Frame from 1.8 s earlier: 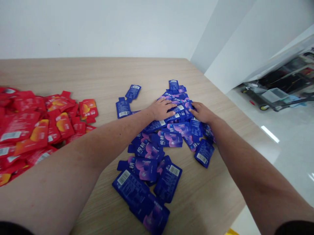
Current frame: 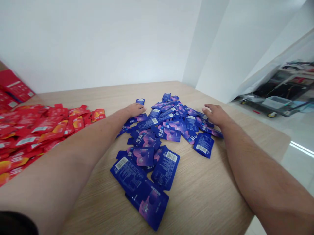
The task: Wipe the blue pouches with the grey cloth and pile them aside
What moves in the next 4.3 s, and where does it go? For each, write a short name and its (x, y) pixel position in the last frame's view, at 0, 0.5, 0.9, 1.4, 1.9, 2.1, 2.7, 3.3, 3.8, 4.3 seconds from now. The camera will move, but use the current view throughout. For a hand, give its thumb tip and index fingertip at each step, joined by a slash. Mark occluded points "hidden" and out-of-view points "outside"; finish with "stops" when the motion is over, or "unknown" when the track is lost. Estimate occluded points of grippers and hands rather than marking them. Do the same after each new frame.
grey cloth: outside outside outside outside outside outside outside outside outside (42, 197)
blue pouch: (166, 168) (166, 168) (182, 198) (189, 217) (179, 193) (179, 192) (180, 188) (202, 182) stops
small heap of blue pouches: (169, 121) (175, 123) (181, 128) (177, 132) stops
left hand: (145, 109)/(145, 108) (163, 124)/(161, 119) (173, 133)/(171, 124) outside outside outside outside outside outside/(26, 227) (31, 204)/(48, 173)
right hand: (202, 109)/(203, 106) (201, 109)/(201, 106) (206, 106)/(205, 102) (213, 161)/(205, 138) (173, 196)/(174, 176) (173, 198)/(175, 175) (176, 192)/(177, 170) outside/(142, 233) outside (25, 225)/(45, 196)

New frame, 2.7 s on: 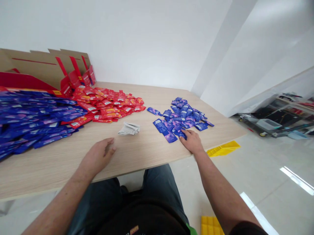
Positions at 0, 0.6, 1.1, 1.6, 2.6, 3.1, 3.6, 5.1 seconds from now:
grey cloth: (130, 129) (130, 129) (132, 131) (143, 115) (139, 125) (139, 125) (137, 124) (136, 127)
blue pouch: (154, 111) (154, 111) (154, 111) (154, 111) (155, 113) (152, 113) (131, 116) (132, 131)
blue pouch: (183, 135) (193, 134) stops
left hand: (115, 146)/(113, 140) (113, 144)/(114, 135) (127, 131)/(128, 129) (142, 116)/(142, 111) (155, 117)/(156, 109) (156, 108)/(153, 110) (130, 112)/(127, 115) (130, 123)/(128, 127)
right hand: (181, 136)/(182, 129) (174, 138)/(173, 129) (141, 140)/(142, 121) (138, 122)/(140, 118) (137, 129)/(138, 125) (136, 130)/(138, 126) (135, 130)/(135, 125) (134, 126)/(136, 125)

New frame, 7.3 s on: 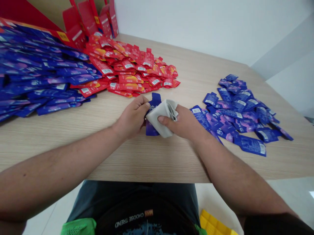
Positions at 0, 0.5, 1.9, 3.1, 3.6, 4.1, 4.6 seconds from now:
grey cloth: (163, 117) (157, 120) (153, 129) (166, 110) (162, 115) (158, 120) (160, 115)
blue pouch: (153, 117) (152, 109) (151, 110) (152, 112) (153, 113) (154, 102) (148, 96)
left hand: (151, 105)/(148, 107) (149, 105)/(146, 106) (148, 103)/(144, 103) (150, 101)/(150, 107) (152, 107)/(147, 107) (148, 103)/(144, 104) (142, 99)/(138, 99)
right hand: (159, 115)/(163, 111) (152, 123)/(156, 116) (149, 136)/(151, 127) (159, 109)/(164, 106) (155, 117)/(160, 111) (155, 124)/(159, 118) (158, 119)/(161, 115)

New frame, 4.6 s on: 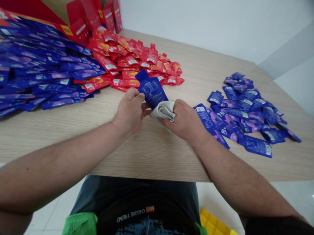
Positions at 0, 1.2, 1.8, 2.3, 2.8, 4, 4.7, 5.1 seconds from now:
grey cloth: (163, 113) (173, 108) (177, 108) (169, 113) (169, 109) (224, 81) (206, 87) (202, 90)
blue pouch: (152, 92) (155, 106) (129, 92) (101, 109) (92, 95) (86, 100) stops
blue pouch: (203, 115) hidden hidden hidden hidden (202, 121) (176, 118) (170, 111)
left hand: (145, 95)/(142, 95) (153, 105)/(150, 101) (115, 93)/(115, 94) (92, 117)/(99, 118) (94, 108)/(92, 110) (192, 125)/(199, 113) (168, 117)/(166, 115) (163, 106)/(161, 104)
right hand: (161, 117)/(165, 112) (167, 108)/(170, 104) (171, 108)/(174, 106) (165, 114)/(169, 112) (165, 110)/(171, 107) (220, 79)/(224, 80) (203, 85)/(207, 81) (196, 87)/(200, 83)

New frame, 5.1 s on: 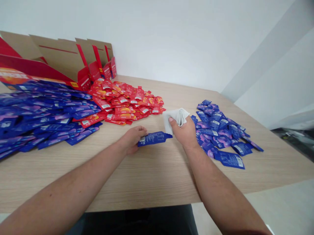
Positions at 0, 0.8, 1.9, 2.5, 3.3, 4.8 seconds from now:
grey cloth: (175, 120) (164, 127) (165, 129) (162, 134) (160, 132) (163, 128)
blue pouch: (154, 138) (149, 134) (147, 144) (147, 145) (149, 139) (148, 132)
left hand: (149, 134)/(147, 132) (151, 129)/(150, 131) (152, 139)/(149, 138) (152, 137)/(148, 137) (152, 133)/(148, 134) (147, 124)/(146, 128)
right hand: (170, 118)/(174, 115) (159, 124)/(161, 122) (159, 130)/(163, 130) (157, 132)/(161, 131) (156, 131)/(159, 129) (156, 129)/(161, 125)

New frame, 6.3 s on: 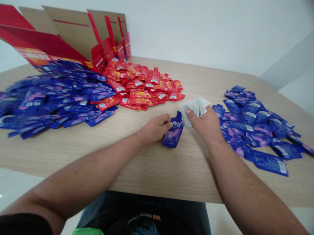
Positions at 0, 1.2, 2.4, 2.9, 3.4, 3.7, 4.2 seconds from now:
grey cloth: (194, 110) (185, 114) (221, 96) (208, 100) (205, 102) (200, 106) (182, 120)
blue pouch: (174, 132) hidden (123, 109) stops
blue pouch: hidden hidden (202, 153) (182, 153) (171, 157) (165, 136) (167, 136)
right hand: (186, 111)/(190, 108) (180, 114)/(185, 110) (217, 95)/(220, 92) (203, 100)/(207, 95) (199, 101)/(205, 96) (195, 104)/(191, 102) (178, 116)/(175, 116)

